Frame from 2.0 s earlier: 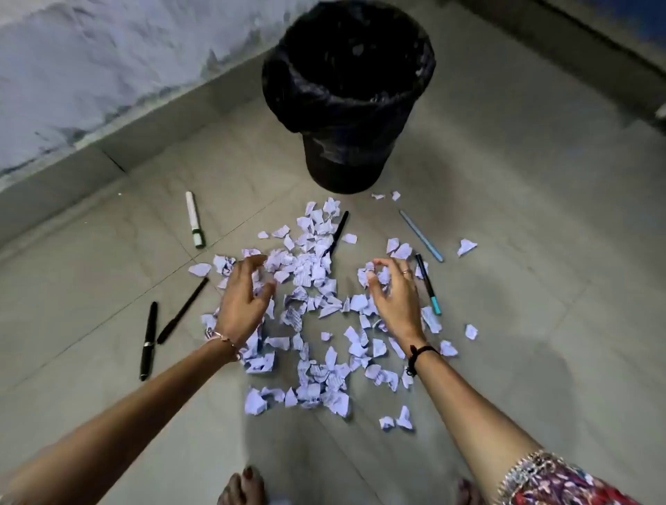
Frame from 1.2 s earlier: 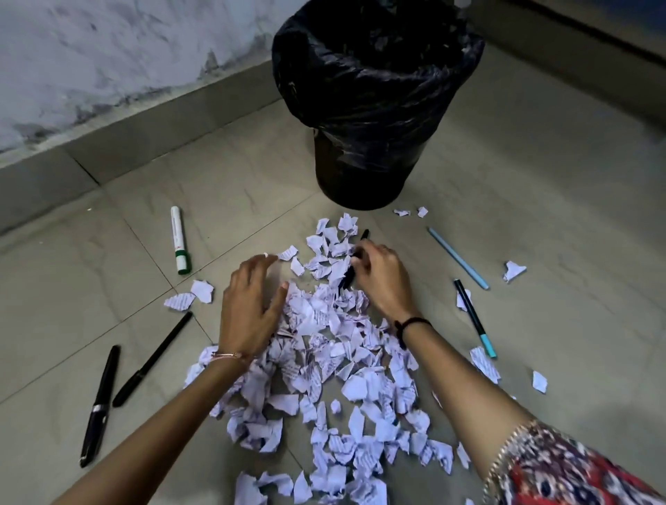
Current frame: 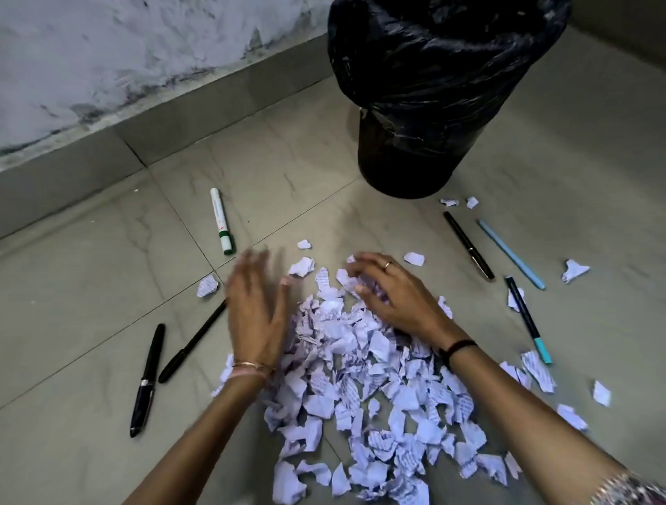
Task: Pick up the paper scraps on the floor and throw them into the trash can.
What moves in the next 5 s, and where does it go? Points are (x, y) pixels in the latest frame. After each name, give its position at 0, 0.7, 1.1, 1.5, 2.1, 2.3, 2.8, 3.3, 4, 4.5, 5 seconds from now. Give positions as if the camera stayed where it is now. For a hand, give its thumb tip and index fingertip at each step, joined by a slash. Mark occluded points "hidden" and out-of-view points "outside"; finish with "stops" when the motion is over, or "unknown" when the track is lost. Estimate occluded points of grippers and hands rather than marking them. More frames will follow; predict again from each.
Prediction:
white paper scraps: (359, 370) (376, 362) (362, 333) (363, 314) (415, 172) (446, 32) (421, 94) (384, 376) stops
left hand: (284, 278)/(260, 248) (333, 400)/(314, 297) (331, 402)/(340, 295) (356, 348)/(356, 304) (364, 172)/(397, 144) outside (443, 1)/outside (420, 136)/(435, 131) (328, 245)/(316, 218) (386, 298)/(391, 270) (386, 319)/(396, 288)
right hand: (358, 283)/(352, 261) (426, 352)/(433, 285) (385, 408)/(378, 295) (388, 347)/(376, 312) (493, 179)/(482, 179) outside outside (464, 135)/(465, 130) (396, 240)/(400, 222) (560, 294)/(553, 266) (582, 366)/(573, 358)

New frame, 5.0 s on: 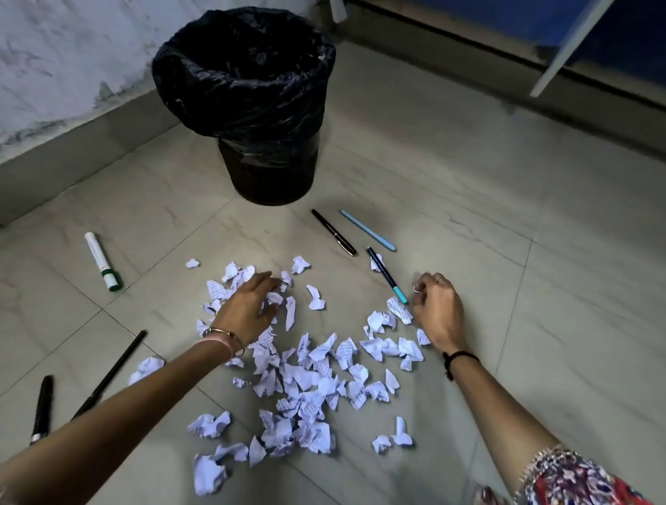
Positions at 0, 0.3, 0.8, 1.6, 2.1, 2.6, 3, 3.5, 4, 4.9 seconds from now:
white paper scraps: (307, 364) (307, 364) (308, 357) (307, 362) (304, 362) (311, 358) (295, 356) (289, 356) (290, 350) (286, 305)
dark pen with turquoise end: (387, 275) (387, 275) (386, 273) (405, 269) stops
left hand: (273, 305)/(278, 278) (270, 317)/(277, 289) (250, 309)/(248, 276) (271, 328)/(270, 287) (222, 281)/(205, 256) (241, 360)/(209, 305) (240, 374)/(202, 341) (271, 367)/(249, 318) (271, 405)/(255, 306) (236, 338)/(237, 322)
right hand: (425, 298)/(419, 294) (436, 311)/(434, 298) (397, 293)/(394, 280) (309, 301)/(302, 281) (270, 281)/(270, 255) (326, 335)/(337, 286) (293, 349)/(303, 309) (255, 343)/(263, 305) (293, 401)/(271, 303) (284, 324)/(283, 309)

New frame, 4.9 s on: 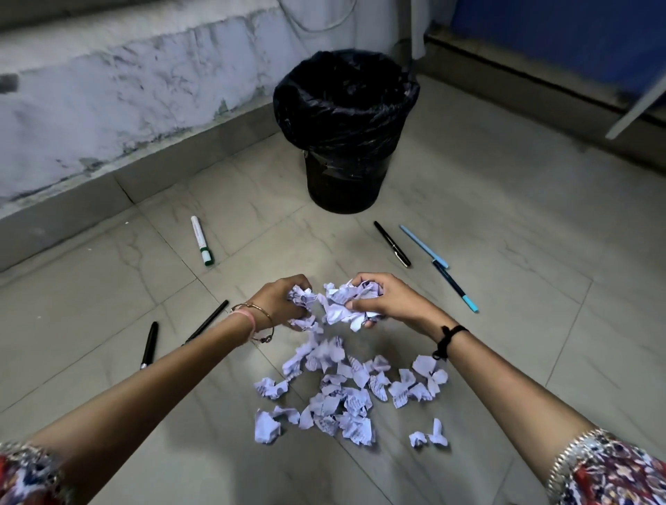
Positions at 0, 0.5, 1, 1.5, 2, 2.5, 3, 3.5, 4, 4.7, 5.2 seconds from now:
white paper scraps: (335, 304) (355, 131) (354, 127) (330, 364) (330, 364) (337, 387) (344, 388) (340, 379) (335, 364) (341, 319) (358, 119)
left hand: (305, 314)/(309, 300) (336, 111)/(338, 92) (346, 82)/(343, 65) (343, 116)/(351, 110) (302, 310)/(303, 283) (297, 396)/(290, 332) (302, 422)/(300, 348) (325, 420)/(315, 320) (323, 387)/(323, 334) (304, 341)/(307, 324) (317, 154)/(316, 129)
right hand: (348, 308)/(348, 295) (367, 92)/(380, 75) (361, 64)/(364, 72) (359, 119)/(358, 115) (330, 304)/(324, 282) (379, 379)/(377, 324) (396, 432)/(392, 355) (356, 446)/(362, 334) (334, 371)/(327, 340) (367, 342)/(343, 324) (357, 127)/(337, 109)

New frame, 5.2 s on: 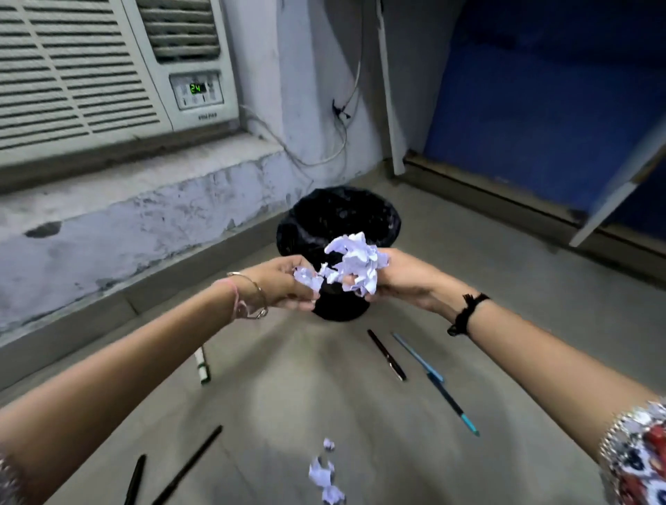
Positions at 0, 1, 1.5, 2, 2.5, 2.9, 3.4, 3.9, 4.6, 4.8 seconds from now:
white paper scraps: (349, 263) (352, 228) (323, 467) (323, 467) outside outside outside (291, 492) (286, 480) (286, 479)
left hand: (313, 297)/(313, 279) (342, 217)/(348, 212) (334, 259)/(343, 254) (327, 474)/(325, 427) outside/(336, 485) outside outside (284, 496)/(282, 491) (283, 491)/(279, 483) (282, 489)/(278, 483)
right hand: (348, 279)/(330, 261) (362, 207)/(355, 202) (362, 258)/(356, 258) (350, 449)/(342, 435) outside outside outside (329, 501)/(328, 489) (335, 487)/(331, 487) outside

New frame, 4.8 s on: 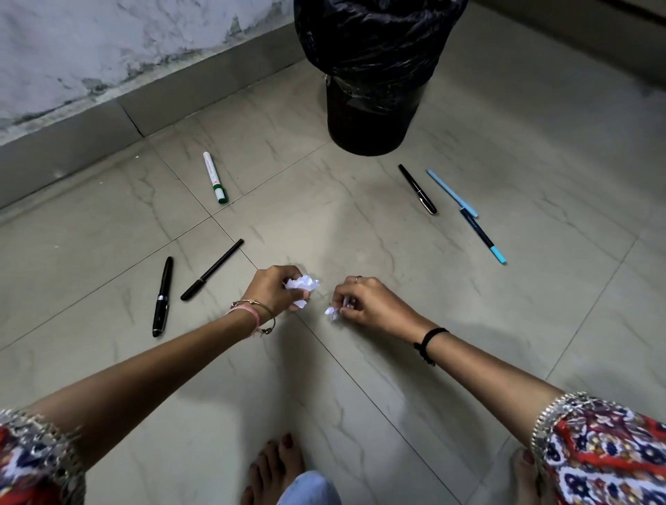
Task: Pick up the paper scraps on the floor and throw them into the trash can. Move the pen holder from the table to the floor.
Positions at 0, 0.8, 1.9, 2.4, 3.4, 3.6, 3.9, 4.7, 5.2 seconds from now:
white paper scraps: (308, 287) (303, 266) (384, 31) (390, 54) stops
black mesh pen holder: hidden hidden hidden hidden hidden hidden hidden outside (373, 192)
left hand: (304, 293)/(301, 288) (303, 273)/(300, 267) outside outside unknown
right hand: (341, 310)/(339, 311) (361, 269)/(363, 270) outside outside unknown

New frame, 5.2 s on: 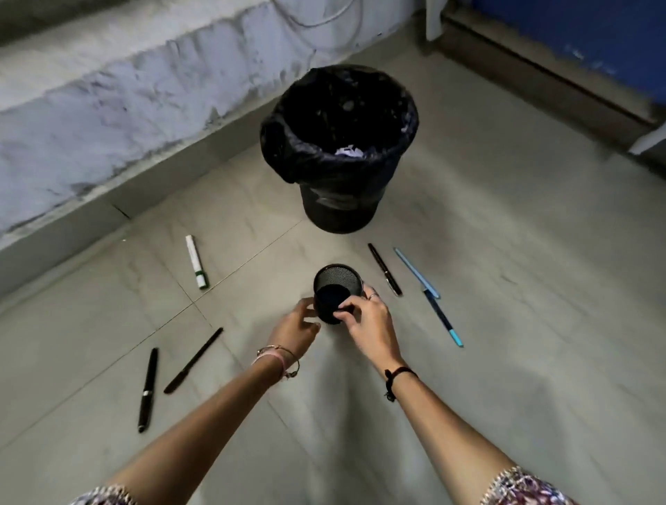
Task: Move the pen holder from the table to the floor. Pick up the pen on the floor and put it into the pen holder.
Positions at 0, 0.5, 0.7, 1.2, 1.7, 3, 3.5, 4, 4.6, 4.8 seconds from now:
black pen with gold trim: (385, 270) (385, 270) (385, 270) (381, 295) (330, 262) (329, 272) stops
dark pen with turquoise end: (443, 318) (443, 318) (438, 310) (444, 307) (379, 265) (340, 270) stops
light blue pen: (416, 272) (416, 272) (416, 272) (416, 272) hidden (358, 241) (359, 262) (345, 278) (344, 268) (344, 268)
slim black pen: (194, 360) (194, 360) (194, 360) (194, 360) (194, 360) (206, 350) (302, 283) (317, 299) hidden hidden
thick black pen with silver band: (148, 389) (148, 389) (148, 389) (148, 389) (148, 389) (148, 389) (148, 389) (148, 389) (148, 389) (152, 371)
left hand: (315, 327)/(316, 303) (362, 342)/(371, 326) (386, 305)/(401, 283) (396, 313)/(396, 314) (328, 262)/(321, 250) (198, 372)/(183, 360) (297, 286)/(297, 281) (302, 299)/(303, 283) (168, 352)/(170, 344) (151, 382)/(133, 378)
right hand: (339, 314)/(339, 309) (405, 306)/(412, 292) (444, 328)/(450, 317) (461, 322)/(460, 319) (395, 263)/(395, 270) (371, 270)/(366, 266) (371, 273)/(367, 276) (348, 277)/(346, 275) (219, 312)/(206, 297) (201, 304)/(188, 284)

